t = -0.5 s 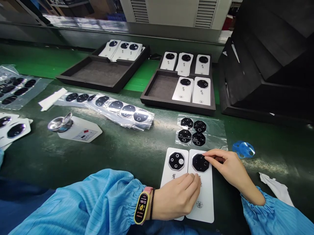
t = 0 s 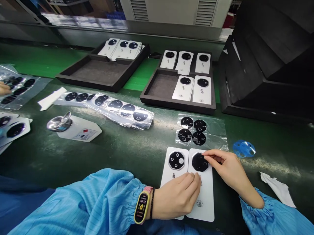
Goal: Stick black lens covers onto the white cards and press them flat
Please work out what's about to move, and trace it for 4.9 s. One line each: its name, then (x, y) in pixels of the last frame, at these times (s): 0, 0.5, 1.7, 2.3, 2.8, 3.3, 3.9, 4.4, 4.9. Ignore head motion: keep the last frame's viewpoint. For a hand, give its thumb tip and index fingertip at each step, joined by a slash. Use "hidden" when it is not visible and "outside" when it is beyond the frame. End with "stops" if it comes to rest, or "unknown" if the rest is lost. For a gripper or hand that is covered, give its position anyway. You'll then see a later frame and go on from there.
black lens cover: (200, 162) (201, 162) (201, 162) (200, 160) (200, 159) (200, 159) (202, 162) (206, 165) (211, 178)
white phone-back card: (203, 184) (203, 184) (203, 184) (203, 184) (203, 184) (203, 184) (203, 184) (207, 189) (201, 198)
left hand: (195, 190)/(201, 179) (195, 191)/(200, 179) (193, 189)/(201, 177) (196, 189)/(201, 177) (194, 188)/(199, 177) (194, 188)/(200, 178) (197, 190)/(201, 177) (199, 187)/(208, 176) (204, 175)/(190, 190)
right hand: (206, 155)/(201, 157) (207, 154)/(202, 157) (207, 153)/(201, 157) (210, 153)/(200, 155) (211, 154)/(200, 152) (212, 157)/(198, 155) (218, 157)/(208, 159) (215, 155)/(216, 157) (224, 164)/(218, 160)

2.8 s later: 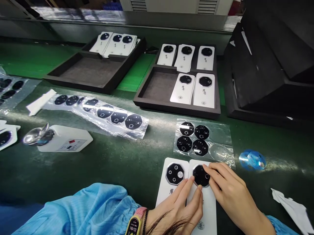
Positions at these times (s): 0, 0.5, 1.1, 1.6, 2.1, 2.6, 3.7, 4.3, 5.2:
black lens cover: (202, 175) (201, 176) (204, 179) (209, 186) (215, 214) (210, 232) outside (209, 234) (218, 188)
white phone-back card: (205, 200) (205, 200) (205, 200) (209, 210) (202, 228) outside outside outside (197, 206)
left hand: (194, 211)/(200, 196) (193, 211)/(201, 197) (197, 212)/(202, 197) (200, 214)/(210, 201) (207, 215)/(188, 228) (209, 231)/outside (206, 205)/(177, 219) (202, 227)/outside (213, 215)/(199, 219)
right hand: (215, 172)/(201, 168) (216, 176)/(199, 171) (223, 177)/(210, 175) (220, 175)/(221, 176) (232, 198)/(224, 185) (218, 231)/(204, 227) outside outside (219, 201)/(208, 190)

